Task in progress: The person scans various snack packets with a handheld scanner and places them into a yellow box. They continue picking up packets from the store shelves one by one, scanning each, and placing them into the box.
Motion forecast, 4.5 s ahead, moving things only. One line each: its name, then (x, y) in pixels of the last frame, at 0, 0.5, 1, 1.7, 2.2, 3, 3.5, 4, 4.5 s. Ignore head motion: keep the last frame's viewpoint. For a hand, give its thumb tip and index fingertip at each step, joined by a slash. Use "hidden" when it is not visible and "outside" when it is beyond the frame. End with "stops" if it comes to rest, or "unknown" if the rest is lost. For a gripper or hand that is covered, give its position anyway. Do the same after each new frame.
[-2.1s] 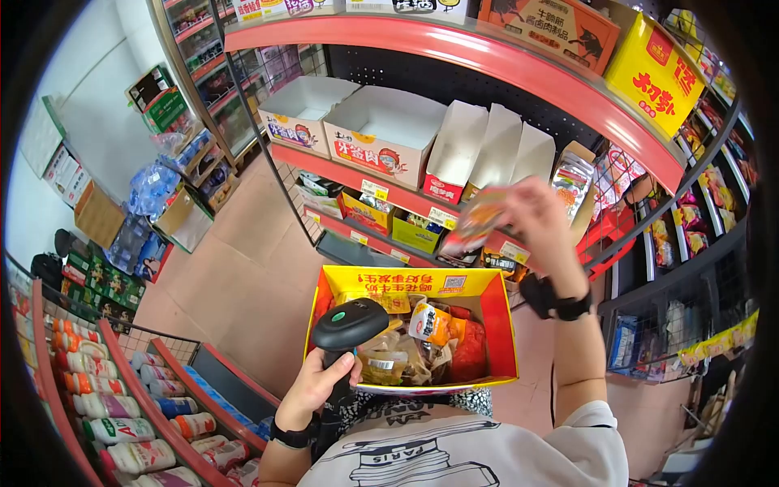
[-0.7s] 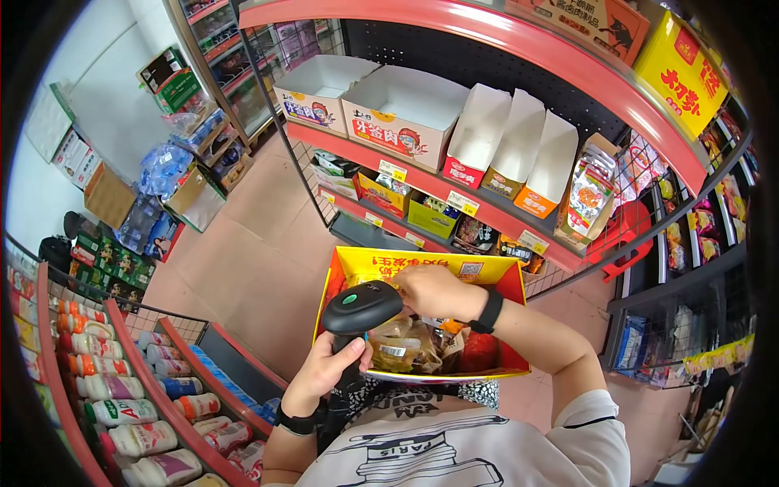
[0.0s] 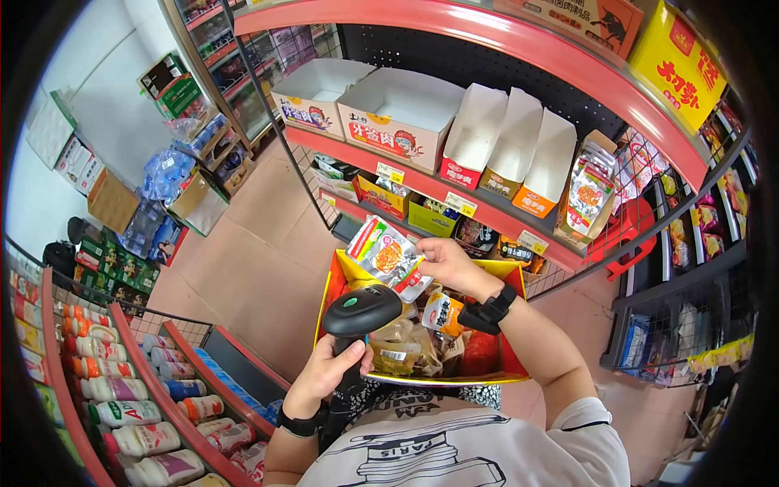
silver snack packet with red and green front: (389, 258) (392, 258) (435, 263) (425, 252) (428, 252) (434, 248) (557, 179) (605, 169) (585, 198)
right hand: (415, 267)/(407, 257) (417, 266)/(412, 258) (429, 245)/(437, 238) (454, 234)/(452, 233) (459, 233)/(455, 231) (461, 225)/(458, 224) (593, 173)/(590, 168) (632, 171)/(630, 160) (608, 189)/(602, 171)

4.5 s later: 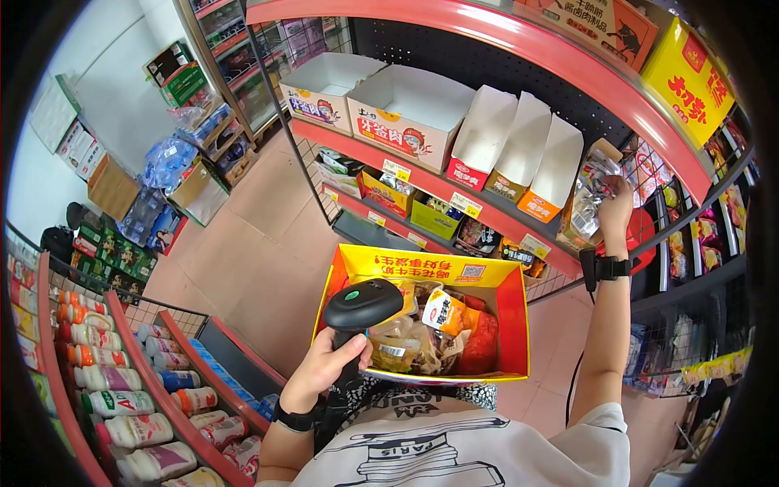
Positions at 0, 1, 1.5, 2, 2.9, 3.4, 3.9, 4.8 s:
silver snack packet with red and green front: hidden (391, 347) (415, 251) (426, 262) (474, 277) (471, 278) (478, 275) (431, 286)
right hand: (612, 197)/(606, 179) (406, 346)/(417, 339) (432, 249)/(430, 247) (442, 236)/(436, 239) (461, 224)/(463, 248) (458, 227)/(460, 250) (474, 216)/(470, 246) (433, 243)/(429, 256)

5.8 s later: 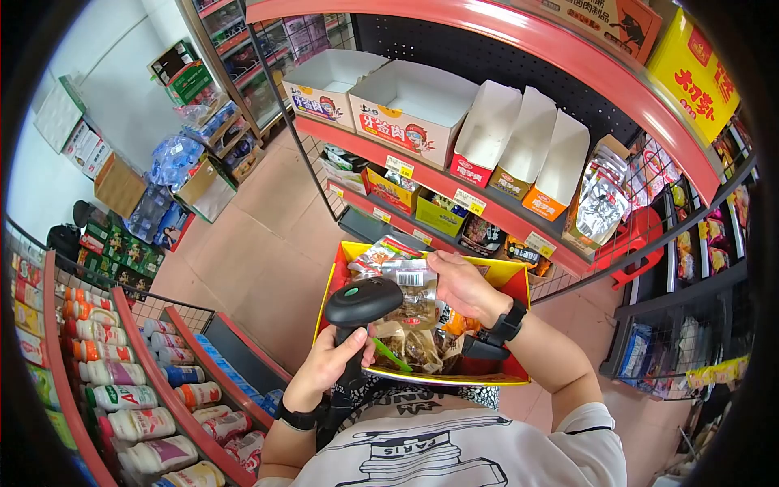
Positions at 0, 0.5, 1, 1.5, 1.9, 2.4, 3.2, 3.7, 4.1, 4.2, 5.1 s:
silver snack packet with red and green front: (415, 293) (418, 307) (618, 175) (603, 200) (592, 204) stops
silver snack packet with red and green front: (383, 256) (386, 258) (388, 256) (384, 257) (382, 257) (379, 259) (416, 268) (411, 284) stops
right hand: (428, 253)/(416, 257) (421, 288)/(421, 281) (640, 190)/(641, 172) (629, 203)/(626, 184) (568, 193)/(572, 171) (400, 250)/(397, 237) (423, 256)/(424, 254) (406, 273)/(406, 257) (403, 271)/(406, 258) (404, 266)/(406, 257) (406, 278)/(407, 258)

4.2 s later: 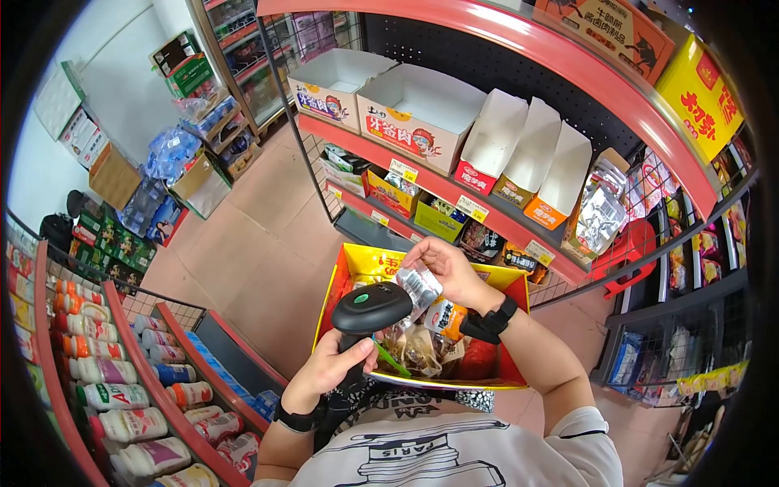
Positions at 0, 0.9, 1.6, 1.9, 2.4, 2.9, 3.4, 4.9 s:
silver snack packet with red and green front: (415, 290) (417, 289) (414, 305) (437, 229) (618, 200) (612, 207) (587, 206) (602, 219)
left hand: (370, 341)/(381, 335) (371, 342)/(378, 340) (370, 341)/(379, 338) (367, 340)/(378, 337) (367, 338)/(377, 333) (365, 337)/(375, 332) (364, 337)/(375, 333) (354, 338)/(370, 330)
right hand: (409, 271)/(412, 262) (410, 283)/(412, 263) (419, 301)/(410, 293) (452, 243)/(456, 229) (636, 202)/(642, 186) (635, 200)/(636, 180) (584, 200)/(591, 178) (433, 248)/(427, 248)

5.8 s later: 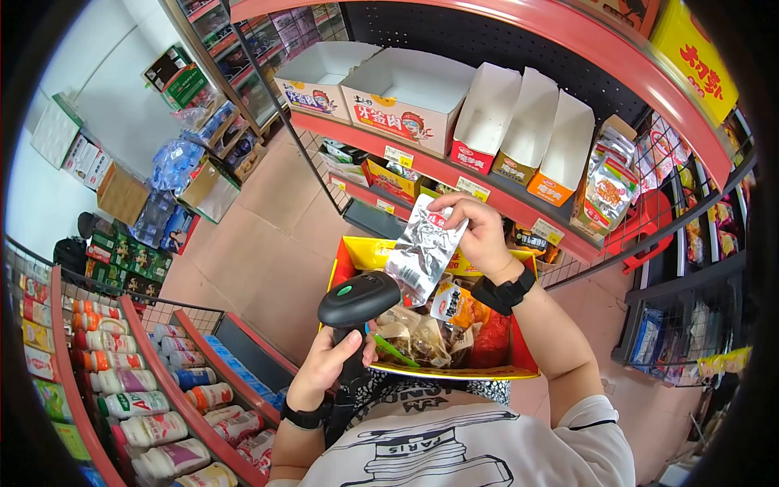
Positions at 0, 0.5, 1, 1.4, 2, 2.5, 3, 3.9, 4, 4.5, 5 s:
black handheld barcode scanner: (358, 301) (360, 303) (359, 303) (360, 302) (361, 301) (359, 303) (350, 301) (341, 324) (338, 324) (320, 342) (350, 342)
yellow and red cardboard box of snacks: (432, 308) (432, 309) (431, 309) (433, 309) (433, 308) (431, 308) (427, 311) (415, 319) (415, 321) (405, 344) (429, 348)
silver snack packet with red and green front: (425, 250) (424, 251) (422, 254) (421, 257) (421, 255) (425, 250) (425, 250) (421, 257) (420, 259) (408, 274) (419, 265)
left hand: (359, 334)/(374, 327) (361, 335)/(373, 329) (361, 336)/(374, 330) (363, 335)/(376, 328) (363, 334)/(375, 328) (362, 335)/(374, 328) (350, 333)/(369, 321) (343, 354)/(355, 353) (341, 356)/(354, 352) (317, 377)/(336, 366) (347, 376)/(358, 372)
right hand: (452, 222)/(452, 228) (450, 222)/(450, 226) (443, 226)/(447, 231) (446, 230)/(444, 232) (445, 226)/(445, 230) (452, 221)/(450, 226) (452, 224)/(449, 228) (447, 226)/(447, 232) (446, 226)/(447, 233) (446, 266)/(443, 269) (454, 259)/(450, 260)

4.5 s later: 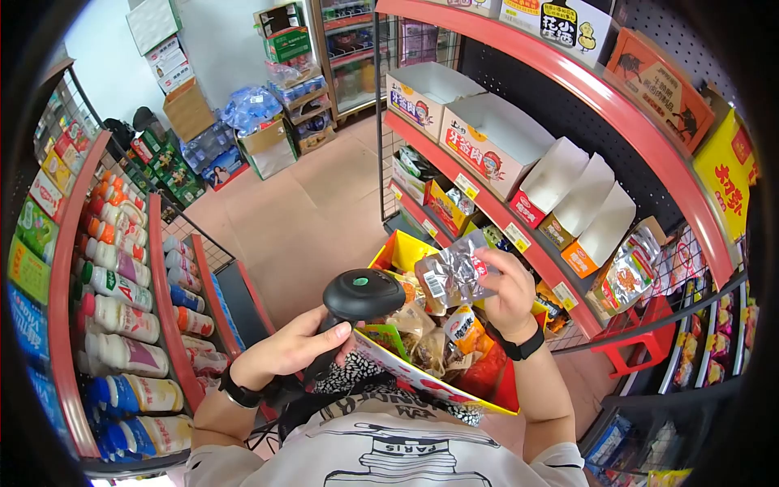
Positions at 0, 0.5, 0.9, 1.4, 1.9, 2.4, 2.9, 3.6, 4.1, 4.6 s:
black handheld barcode scanner: (363, 297) (390, 307) (382, 303) (385, 301) (391, 305) (389, 279) (400, 283) (394, 275) (393, 288) (402, 293)
yellow and red cardboard box of snacks: (436, 326) (453, 338) (450, 340) (447, 338) (447, 335) (450, 333) (451, 327) stops
silver snack packet with red and green front: (456, 273) (467, 269) (459, 272) (458, 271) (460, 274) (460, 289) (435, 292) (459, 255) (462, 251) (456, 257)
left hand: (348, 325)/(363, 327) (377, 334)/(380, 339) (370, 329)/(378, 334) (375, 326)/(380, 331) (379, 328)/(383, 333) (378, 297)/(387, 312) (383, 300)/(401, 312) (381, 293)/(393, 303) (379, 307)/(382, 315) (391, 319)/(389, 324)
right hand: (488, 278)/(487, 278) (495, 276)/(494, 274) (489, 274)/(486, 275) (493, 273)/(487, 271) (497, 272)/(492, 271) (491, 268)/(486, 269) (466, 270)/(457, 250) (479, 258)/(476, 244) (482, 257)/(483, 245) (473, 263)/(474, 252)

